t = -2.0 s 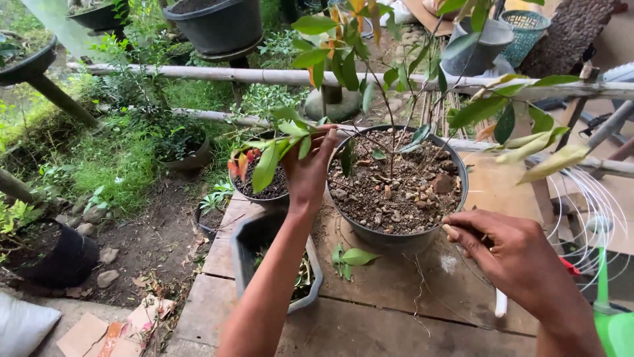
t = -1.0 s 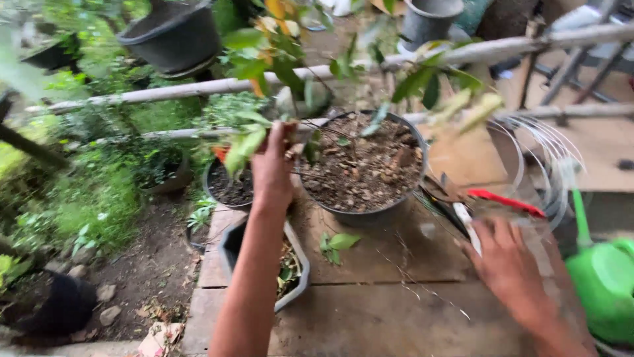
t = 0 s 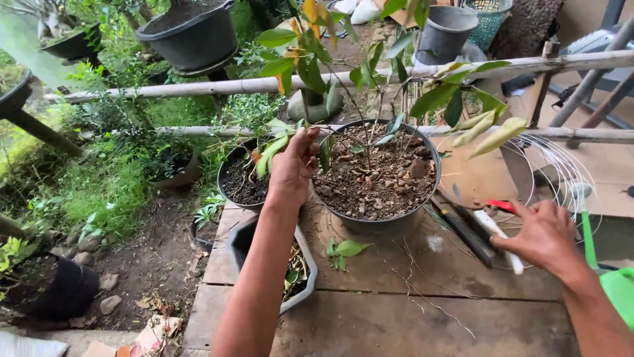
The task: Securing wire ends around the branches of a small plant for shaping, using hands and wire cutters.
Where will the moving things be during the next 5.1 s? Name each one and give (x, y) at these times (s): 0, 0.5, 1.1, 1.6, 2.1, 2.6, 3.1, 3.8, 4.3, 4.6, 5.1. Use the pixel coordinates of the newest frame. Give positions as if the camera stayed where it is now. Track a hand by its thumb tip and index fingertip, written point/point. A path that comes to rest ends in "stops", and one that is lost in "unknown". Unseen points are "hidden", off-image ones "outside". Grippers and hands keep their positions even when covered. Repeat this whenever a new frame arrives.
red and white handled pruning shears: (489, 216) (440, 258) (336, 188) (336, 182) (340, 206) (521, 264) (556, 254) (495, 214) (490, 218) (488, 216) (491, 224)
leafy sprig with red tip: (274, 146) (274, 143) (268, 143) (267, 146) (244, 155) (236, 221) (257, 238) (263, 239) stops
left hand: (304, 130)/(315, 131) (307, 127)/(315, 127) (306, 127)/(307, 127) (308, 128)/(308, 126) (298, 141)/(293, 139) (251, 271)/(248, 266) (272, 277)/(268, 279) (332, 237)/(327, 238) (332, 206)/(326, 212) (332, 214)/(329, 213) (337, 213)/(330, 215)
right hand: (491, 237)/(511, 196) (439, 300)/(412, 266) (328, 196)/(329, 205) (328, 194)/(328, 189) (337, 219)/(329, 218) (523, 290)/(498, 255) (550, 279)/(562, 238) (484, 232)/(514, 203) (482, 231)/(502, 200) (481, 225)/(500, 204) (438, 187)/(439, 182)

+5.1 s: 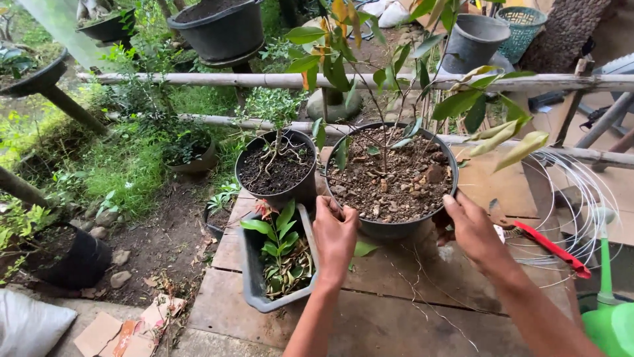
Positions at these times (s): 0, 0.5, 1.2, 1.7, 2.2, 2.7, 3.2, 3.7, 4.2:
left hand: (348, 212)/(340, 213) (380, 227)/(377, 244) (347, 164)/(336, 155) (362, 177)/(351, 178) (365, 154)/(355, 140) (375, 136)/(359, 128) (386, 137)/(377, 126) (382, 134)/(367, 122) (384, 135)/(371, 131)
right hand: (452, 197)/(454, 192) (452, 169)/(464, 184) (449, 172)/(461, 190) (450, 171)/(451, 166) (451, 173)/(457, 194) (471, 184)/(470, 162) (477, 218)/(469, 173) (501, 238)/(492, 184) (464, 297)/(464, 302)

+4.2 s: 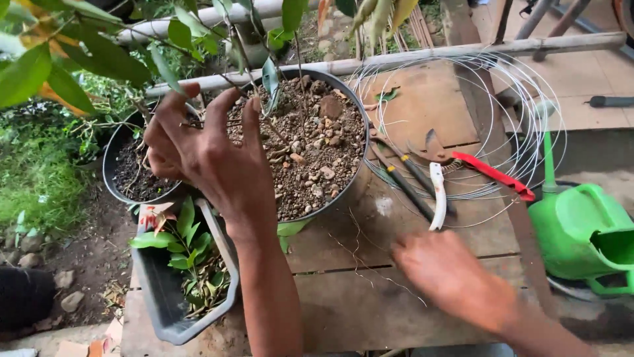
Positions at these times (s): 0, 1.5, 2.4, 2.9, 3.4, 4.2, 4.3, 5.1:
thin kinked piece of wire: (386, 279) (352, 131) (189, 97) (207, 101) (223, 92) (247, 119) (247, 121) (236, 116)
left hand: (255, 97)/(232, 97) (261, 119)/(252, 106) (259, 113)/(248, 109) (254, 111)/(249, 112) (187, 182)/(102, 195) (279, 125)/(259, 106) (282, 124)/(259, 108) (266, 115)/(264, 114)
right hand: (409, 260)/(409, 265) (389, 141)/(392, 135) (215, 87)/(231, 77) (238, 102)/(230, 69) (250, 95)/(246, 78) (243, 93)/(248, 82) (245, 102)/(250, 93) (240, 93)/(237, 81)

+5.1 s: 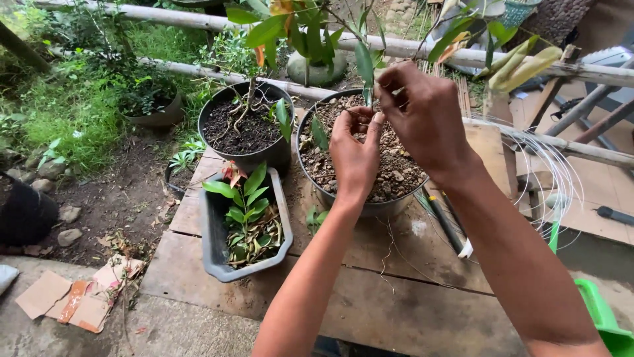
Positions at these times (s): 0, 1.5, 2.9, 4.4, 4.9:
right hand: (376, 91)/(382, 82) (363, 90)/(374, 76) (383, 84)/(385, 78) (380, 90)/(383, 86) (378, 99)/(377, 97)

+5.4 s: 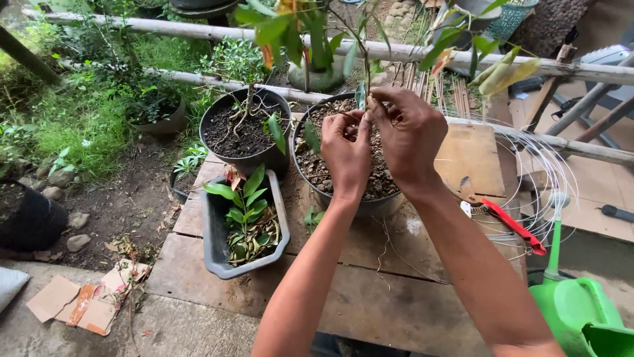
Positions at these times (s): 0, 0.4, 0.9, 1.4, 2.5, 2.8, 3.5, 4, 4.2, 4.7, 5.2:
thin kinked piece of wire: (367, 107) (369, 107) (366, 107) (359, 111) (357, 113) (361, 114) (362, 110) (361, 108) (362, 108) (355, 109) (352, 108)
right hand: (369, 97)/(372, 92) (375, 95)/(375, 85) (367, 91)/(370, 80) (361, 88)/(374, 76) (363, 94)/(369, 90) (366, 92)/(369, 91) (364, 83)/(363, 89) (363, 84)/(360, 88) (363, 88)/(361, 92) (353, 77)/(352, 76) (352, 74)/(340, 64)

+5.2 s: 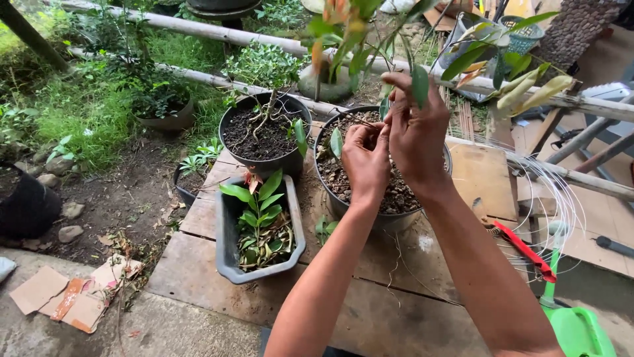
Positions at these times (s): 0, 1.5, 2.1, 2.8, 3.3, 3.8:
right hand: (394, 88)/(383, 77) (377, 89)/(361, 67) (411, 98)/(412, 93) (425, 84)/(437, 81) (404, 77)/(424, 59) (401, 83)/(408, 50)

